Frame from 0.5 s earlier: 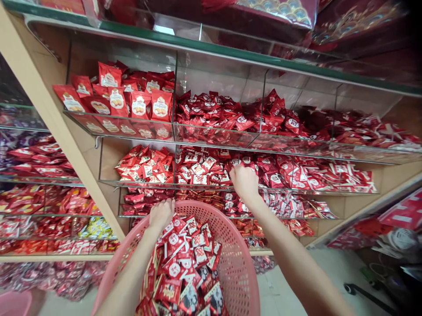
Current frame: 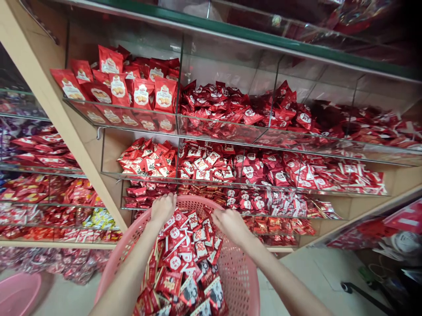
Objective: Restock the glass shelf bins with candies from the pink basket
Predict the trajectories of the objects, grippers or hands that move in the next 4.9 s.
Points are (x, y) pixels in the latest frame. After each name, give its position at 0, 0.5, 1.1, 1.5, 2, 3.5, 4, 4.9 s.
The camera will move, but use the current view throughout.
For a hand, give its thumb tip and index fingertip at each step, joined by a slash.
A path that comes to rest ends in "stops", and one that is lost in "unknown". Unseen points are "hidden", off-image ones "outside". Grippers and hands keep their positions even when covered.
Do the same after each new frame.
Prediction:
pink plastic basket of candies: (179, 263) (179, 261) (180, 252) (180, 256) (178, 265) (176, 260) (178, 253) (177, 259)
small red and white candy packet: (212, 213) (203, 221) stops
small red and white candy packet: hidden hidden (211, 159) (211, 159) (210, 175) hidden (217, 243) (217, 243)

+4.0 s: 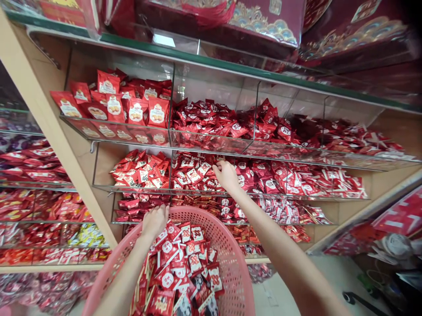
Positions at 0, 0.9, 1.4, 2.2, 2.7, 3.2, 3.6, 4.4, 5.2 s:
pink plastic basket of candies: (171, 269) (170, 276) (170, 282) (170, 275) (171, 273) (169, 278) (170, 283) (171, 276) (173, 266)
small red and white candy packet: (217, 166) (216, 168) (216, 253) (216, 257) (216, 257) (216, 257) hidden hidden hidden
right hand: (215, 166)/(215, 168) (225, 162)/(226, 167) (216, 242)/(216, 242) (220, 212)/(218, 213) (227, 176)/(220, 172) (230, 176)/(224, 176) (217, 237)/(212, 245) (201, 247)/(198, 252) (221, 177)/(216, 175)

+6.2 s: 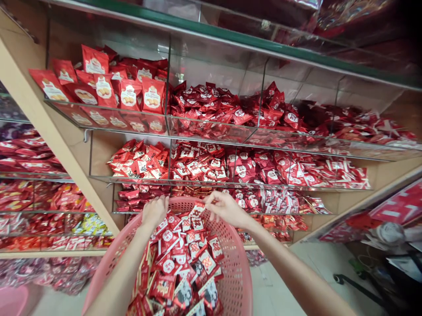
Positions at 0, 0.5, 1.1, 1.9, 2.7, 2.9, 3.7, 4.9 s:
pink plastic basket of candies: (170, 263) (170, 265) (172, 257) (171, 259) (171, 266) (171, 265) (171, 256) (172, 254)
small red and white candy packet: (196, 212) (199, 241) (192, 237) (192, 237) (192, 237) (192, 237) hidden hidden
right hand: (206, 205)/(209, 207) (201, 232)/(205, 230) (208, 186)/(207, 189) (221, 172)/(217, 171) (198, 208)/(195, 209) (194, 219)/(189, 220) (201, 212)/(192, 210) (218, 171)/(222, 175)

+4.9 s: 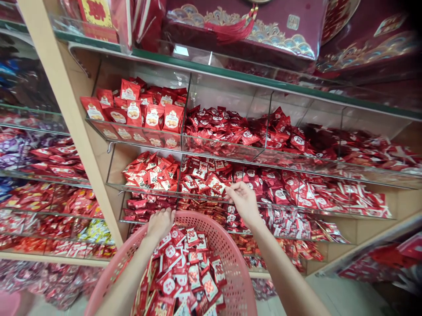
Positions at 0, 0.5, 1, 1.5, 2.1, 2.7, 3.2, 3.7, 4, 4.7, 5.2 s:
pink plastic basket of candies: (174, 271) (173, 280) (172, 277) (174, 273) (174, 267) (172, 281) (171, 284) (173, 276) (173, 271) (173, 276) (172, 281)
small red and white candy packet: (216, 184) (207, 236) (204, 242) stops
small red and white candy packet: hidden hidden hidden hidden (200, 175) (205, 224) (209, 271) (210, 265) stops
small red and white candy packet: hidden hidden hidden hidden hidden hidden hidden hidden (208, 180) (208, 185) (213, 214)
right hand: (226, 187)/(230, 191) (213, 240)/(219, 244) (209, 243)/(212, 248) (208, 209)/(209, 210) (197, 179)/(197, 166) (211, 259)/(198, 239) (213, 281)/(207, 270) (211, 224)/(211, 220) (207, 188)/(210, 181) (207, 197)/(208, 181) (216, 271)/(206, 249)

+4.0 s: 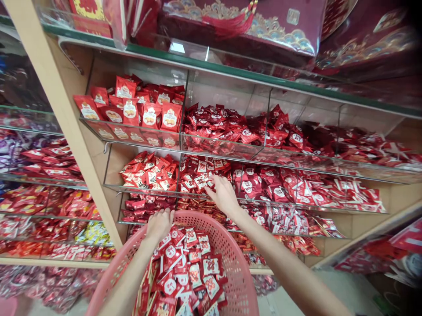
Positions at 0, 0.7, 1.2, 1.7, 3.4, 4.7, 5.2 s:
pink plastic basket of candies: (174, 271) (174, 275) (173, 281) (172, 282) (173, 279) (174, 273) (174, 277)
small red and white candy packet: (207, 179) (208, 184) (213, 213) (218, 242) hidden hidden hidden
small red and white candy packet: hidden hidden hidden hidden hidden (209, 178) (216, 182)
right hand: (207, 187)/(209, 179) (207, 196)/(208, 180) (217, 269)/(206, 248) (221, 252)/(217, 241) unknown

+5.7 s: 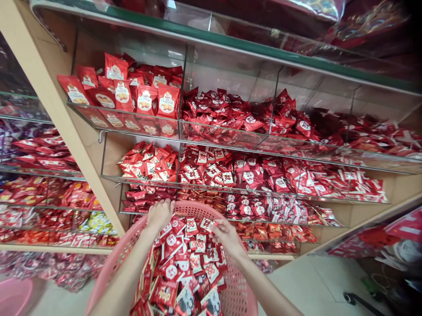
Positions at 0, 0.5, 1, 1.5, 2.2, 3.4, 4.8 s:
small red and white candy packet: hidden hidden (212, 174) (211, 181) (199, 222) hidden hidden
right hand: (210, 224)/(214, 224) (222, 196)/(219, 193) (220, 178)/(207, 169) (219, 189)/(206, 174) (202, 225)/(198, 214) (196, 179)/(193, 173) (208, 246)/(205, 235)

